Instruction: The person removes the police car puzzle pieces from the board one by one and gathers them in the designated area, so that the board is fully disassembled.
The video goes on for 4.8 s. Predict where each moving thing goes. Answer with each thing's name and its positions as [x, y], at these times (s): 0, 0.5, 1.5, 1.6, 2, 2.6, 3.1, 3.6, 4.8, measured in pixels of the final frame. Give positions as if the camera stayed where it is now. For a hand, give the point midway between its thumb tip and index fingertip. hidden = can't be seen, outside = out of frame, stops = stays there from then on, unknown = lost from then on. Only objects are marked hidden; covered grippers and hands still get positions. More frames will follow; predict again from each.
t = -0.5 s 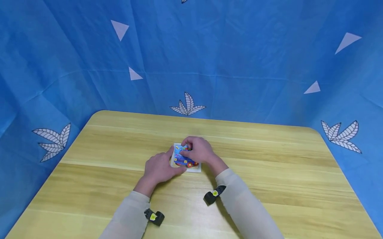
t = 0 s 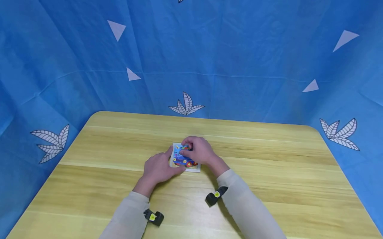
light blue corner puzzle piece with yellow spot: [180, 147] [185, 148] [207, 146] [208, 145] [211, 145] stops
right hand: [182, 148] [190, 146] [211, 145] [212, 145] [215, 145] [215, 145] [215, 145] [208, 147] [189, 148]

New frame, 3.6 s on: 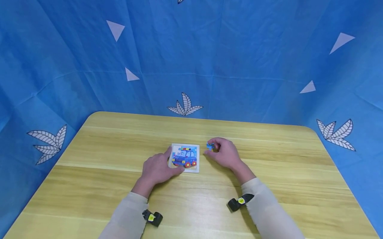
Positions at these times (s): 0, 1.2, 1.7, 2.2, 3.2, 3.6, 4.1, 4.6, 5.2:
right hand: [207, 148] [188, 149] [186, 151] [184, 151] stops

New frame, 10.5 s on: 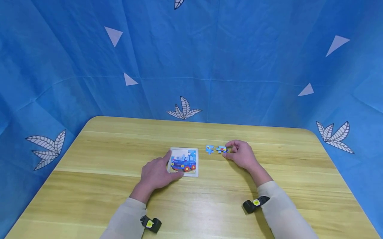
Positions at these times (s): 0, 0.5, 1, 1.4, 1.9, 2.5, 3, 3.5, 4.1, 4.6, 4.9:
right hand: [225, 150] [225, 150] [225, 150] [225, 150] [222, 153] [212, 158] [199, 155] [194, 153] stops

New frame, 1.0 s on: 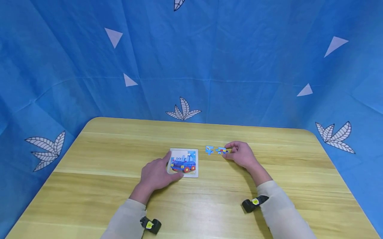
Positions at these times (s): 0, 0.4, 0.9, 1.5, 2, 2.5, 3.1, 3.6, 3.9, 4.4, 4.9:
right hand: [225, 151] [225, 151] [221, 153] [211, 158] [199, 155] [193, 153] [193, 156] [193, 156] [193, 156] stops

